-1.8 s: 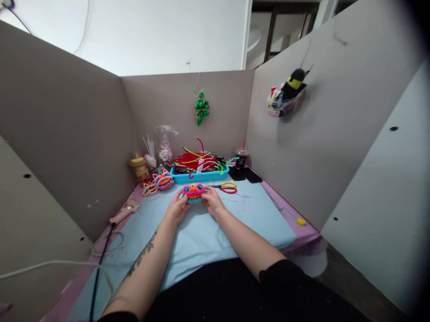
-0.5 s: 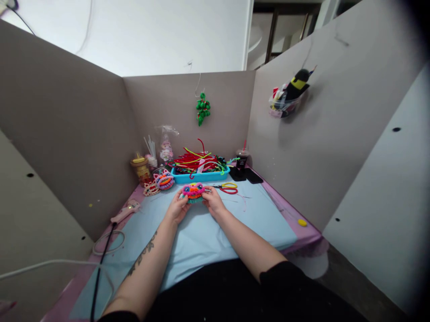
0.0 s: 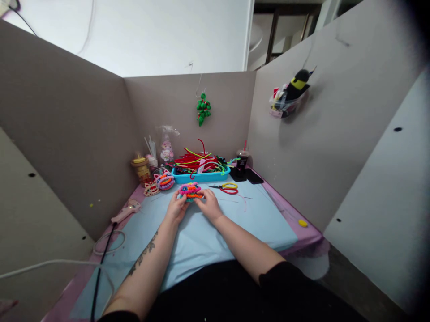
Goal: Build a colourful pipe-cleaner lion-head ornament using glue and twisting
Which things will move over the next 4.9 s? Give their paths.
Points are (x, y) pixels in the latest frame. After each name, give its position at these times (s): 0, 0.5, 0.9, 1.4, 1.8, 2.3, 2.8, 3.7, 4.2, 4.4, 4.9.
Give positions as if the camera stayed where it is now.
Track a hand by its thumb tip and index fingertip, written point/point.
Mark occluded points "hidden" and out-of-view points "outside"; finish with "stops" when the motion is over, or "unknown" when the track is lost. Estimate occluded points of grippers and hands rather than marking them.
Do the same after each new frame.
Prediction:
multicoloured pipe-cleaner lion head with teal base: (189, 192) (188, 202) (192, 207) stops
left hand: (187, 194)/(183, 189) (183, 193)/(183, 194) (176, 193)/(176, 192) (193, 199)/(193, 196) (193, 200)/(195, 197) (192, 199)/(195, 196) (192, 200)/(195, 198) (189, 198)/(191, 196) (191, 199)/(194, 197) (191, 199)/(193, 196) (193, 200)/(195, 200)
right hand: (196, 199)/(196, 195) (203, 193)/(202, 193) (203, 192)/(203, 194) (198, 196)/(198, 197) stops

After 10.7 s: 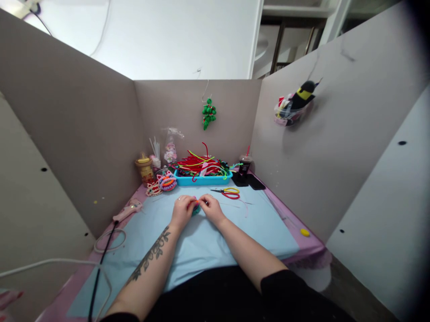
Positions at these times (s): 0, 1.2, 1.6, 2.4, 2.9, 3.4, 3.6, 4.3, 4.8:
left hand: (195, 202)/(197, 202) (194, 201)/(195, 200) (195, 200)/(196, 201) (196, 202)/(195, 195) (195, 201)/(196, 201) (197, 202)/(198, 200) (196, 202)/(197, 202) (190, 198)/(191, 199) (187, 197)/(189, 198)
right hand: (200, 201)/(199, 204) (199, 201)/(197, 202) (199, 202)/(197, 203) (200, 200)/(198, 202) (201, 201)/(198, 203) (200, 202)/(198, 204) (199, 202)/(197, 205) (200, 201)/(198, 195) (201, 199)/(200, 199)

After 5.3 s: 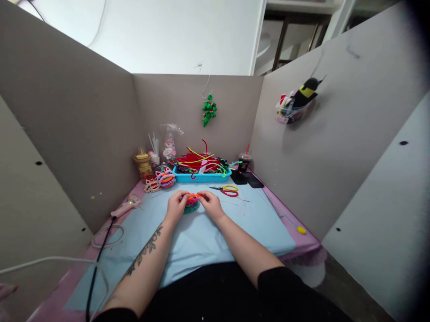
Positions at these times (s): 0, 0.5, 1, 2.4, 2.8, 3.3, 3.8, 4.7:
multicoloured pipe-cleaner lion head with teal base: (191, 204) (191, 204) (191, 204) (191, 204) (191, 204) (186, 197) (185, 188) (191, 196)
short orange pipe-cleaner piece: (194, 195) (192, 200) (188, 217) stops
pink hot glue gun: (128, 205) (128, 205) (134, 201) (218, 189) (213, 189) stops
left hand: (188, 195)/(190, 196) (153, 188)/(154, 190) (134, 203)/(132, 202) (171, 204)/(167, 200) (180, 201)/(180, 197) (184, 198)/(187, 193) (185, 198)/(186, 187) (177, 192)/(186, 189)
right hand: (199, 197)/(197, 195) (199, 200)/(197, 202) (194, 210)/(193, 213) (210, 191)/(211, 192) (206, 193)/(206, 193) (206, 192)/(205, 191) (196, 197)/(199, 195) (196, 200)/(200, 198)

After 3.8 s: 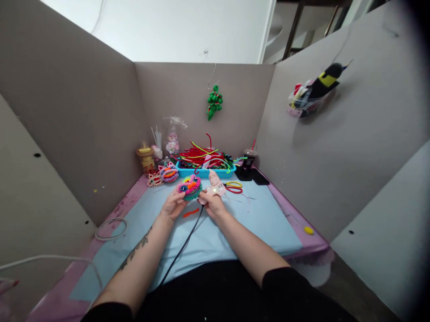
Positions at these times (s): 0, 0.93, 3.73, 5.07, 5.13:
multicoloured pipe-cleaner lion head with teal base: (191, 188) (188, 194) (175, 187) (172, 185) (172, 185)
pink hot glue gun: (215, 186) (214, 184) hidden (199, 198) (199, 198)
left hand: (188, 193)/(189, 183) (180, 187)/(189, 184) (164, 185)/(171, 177) (161, 185)/(165, 177) (161, 185)/(165, 177)

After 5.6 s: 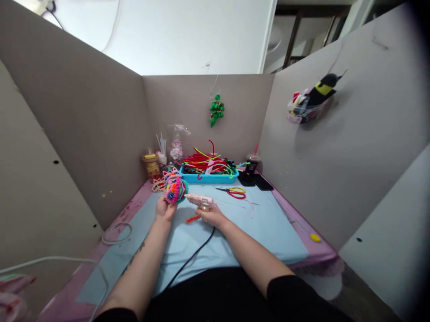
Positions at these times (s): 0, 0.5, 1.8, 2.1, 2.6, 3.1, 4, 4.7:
multicoloured pipe-cleaner lion head with teal base: (176, 191) (176, 190) (176, 174) (189, 193) (191, 195) stops
pink hot glue gun: (203, 202) (203, 201) (152, 205) stops
left hand: (165, 190)/(170, 182) (165, 190)/(171, 181) (165, 175)/(166, 166) (178, 191)/(183, 183) (182, 190)/(185, 184) unknown

